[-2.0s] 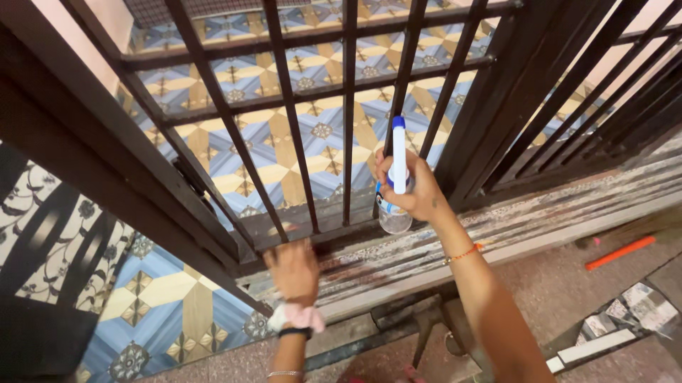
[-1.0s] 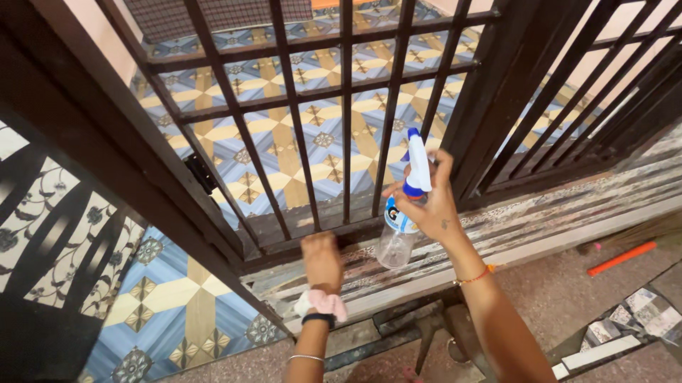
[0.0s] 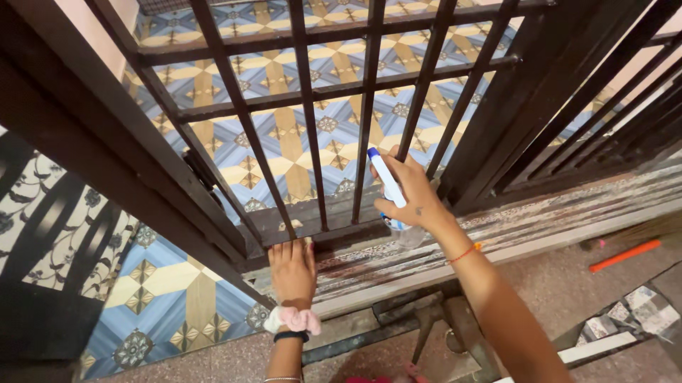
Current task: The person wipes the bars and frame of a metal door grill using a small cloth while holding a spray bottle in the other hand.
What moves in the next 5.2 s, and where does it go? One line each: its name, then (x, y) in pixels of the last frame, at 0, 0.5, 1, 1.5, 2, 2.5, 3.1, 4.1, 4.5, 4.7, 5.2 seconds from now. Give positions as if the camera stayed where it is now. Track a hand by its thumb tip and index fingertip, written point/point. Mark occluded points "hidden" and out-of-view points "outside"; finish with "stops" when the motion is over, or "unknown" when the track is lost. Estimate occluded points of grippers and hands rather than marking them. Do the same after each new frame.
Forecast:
small beige cloth: (303, 243) (364, 233) (349, 231) (298, 245) (314, 240) (362, 232) hidden hidden (319, 235) (302, 245) (294, 247)
left hand: (309, 246)/(299, 235) (361, 247)/(359, 226) (355, 246)/(350, 229) (310, 245)/(304, 241) (321, 253)/(315, 232) (363, 247)/(366, 226) (378, 239)/(380, 222) (303, 253)/(300, 242) (324, 251)/(327, 236) (314, 251)/(311, 245) (302, 259)/(304, 243)

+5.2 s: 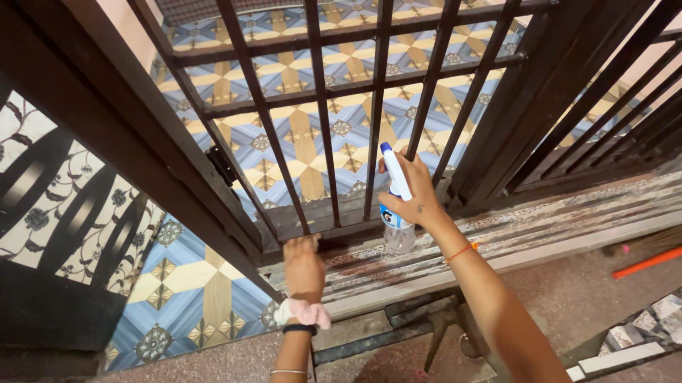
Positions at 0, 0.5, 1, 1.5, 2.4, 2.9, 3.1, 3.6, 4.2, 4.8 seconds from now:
clear spray bottle with white and blue trigger: (396, 205) (421, 212) (443, 187) (445, 177) (452, 177) (449, 175) (445, 179) (536, 206) (444, 191) (439, 189)
small beige cloth: (306, 240) (334, 226) (347, 230) (317, 229) hidden hidden hidden (366, 217) (349, 229) (307, 207)
left hand: (314, 252)/(316, 237) (337, 241)/(336, 218) (355, 241)/(353, 225) (327, 240)/(324, 230) (420, 233)/(418, 213) (422, 228)/(426, 218) (420, 226)/(424, 219) (376, 223)/(370, 209) (356, 242)/(355, 231) (298, 220)/(296, 199)
right hand: (382, 195)/(386, 171) (405, 198)/(412, 174) (440, 169)/(449, 138) (444, 166)/(444, 139) (444, 168)/(442, 142) (446, 168)/(439, 141) (447, 169)/(440, 144) (543, 192)/(551, 165) (447, 177)/(444, 147) (444, 173)/(438, 145)

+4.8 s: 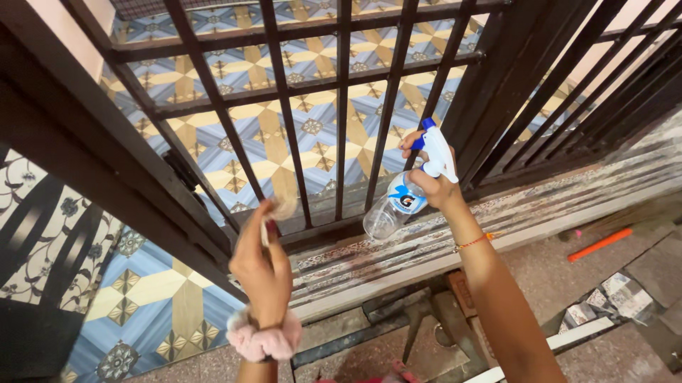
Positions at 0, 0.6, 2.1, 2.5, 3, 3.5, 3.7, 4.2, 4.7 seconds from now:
small beige cloth: (278, 211) (298, 135) (299, 168) (296, 202) (301, 193) (288, 130) (300, 186) (289, 137) (306, 214)
left hand: (269, 225)/(267, 204) (305, 128)/(284, 99) (305, 158)/(305, 145) (310, 193)/(304, 191) (311, 183)/(309, 177) (304, 116)/(303, 110) (308, 170)/(308, 164) (312, 126)/(289, 114) (320, 210)/(298, 195)

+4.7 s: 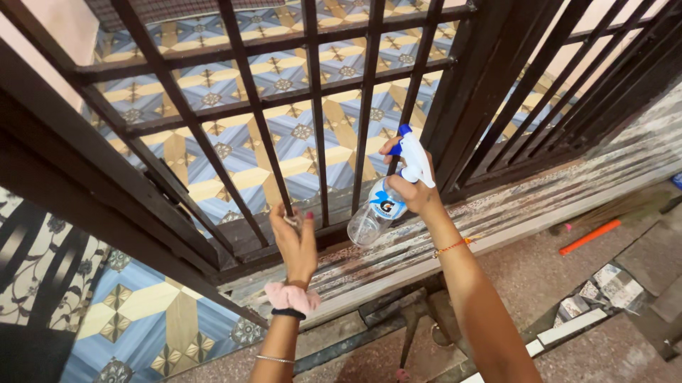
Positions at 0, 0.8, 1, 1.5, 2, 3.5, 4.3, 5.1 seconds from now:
small beige cloth: (293, 221) (274, 202) (278, 197) (251, 172) (284, 170) (301, 221) (297, 205) (258, 186)
left hand: (307, 216)/(284, 202) (274, 205)/(263, 200) (276, 198)/(266, 192) (247, 174)/(228, 168) (278, 176)/(274, 158) (303, 208)/(300, 213) (305, 213)/(295, 194) (243, 188)/(238, 172)

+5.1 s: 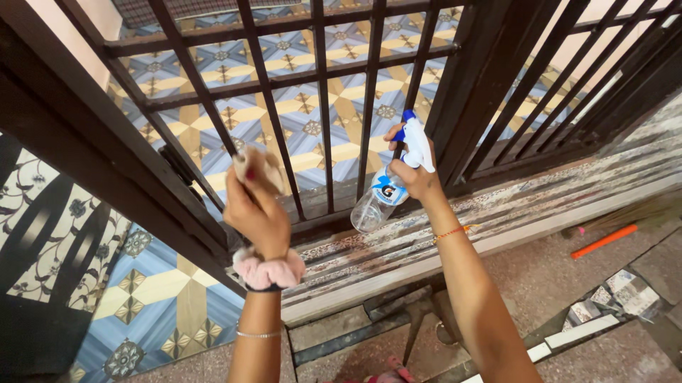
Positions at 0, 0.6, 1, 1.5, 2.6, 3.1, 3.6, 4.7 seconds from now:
clear spray bottle with white and blue trigger: (392, 180) (392, 183) (392, 181) (386, 181) (387, 162) stops
small beige cloth: (263, 170) (275, 126) (293, 189) (281, 151) (282, 153) (297, 184) (295, 151) (300, 191)
left hand: (249, 171)/(245, 156) (276, 129)/(277, 116) (299, 185)/(293, 171) (292, 152)/(281, 143) (287, 153)/(283, 148) (305, 187)/(298, 177) (301, 155)/(300, 150) (306, 190)/(308, 187)
right hand: (395, 166)/(391, 142) (394, 167)/(390, 143) (394, 168)/(391, 144) (388, 165)/(387, 140) (383, 142)/(384, 108) (388, 138)/(383, 111) (386, 135)/(382, 113) (380, 137)/(379, 109)

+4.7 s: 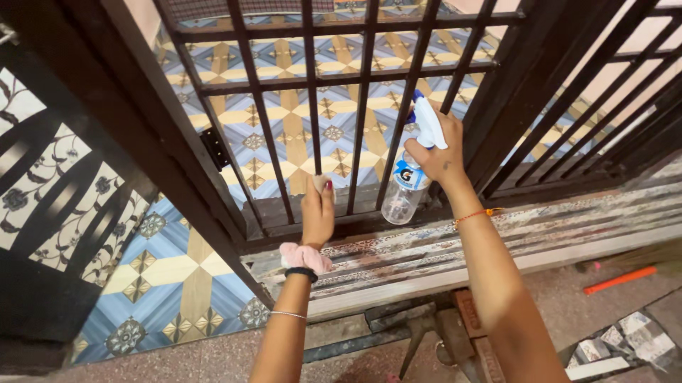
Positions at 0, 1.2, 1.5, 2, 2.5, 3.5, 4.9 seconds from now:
small beige cloth: (321, 185) (277, 138) (261, 100) (283, 173) (287, 180) (277, 153) (286, 189)
left hand: (327, 184)/(328, 182) (283, 142)/(271, 123) (273, 103)/(275, 105) (290, 169)/(287, 169) (276, 173)/(290, 181) (265, 142)/(283, 159) (280, 175)/(289, 189)

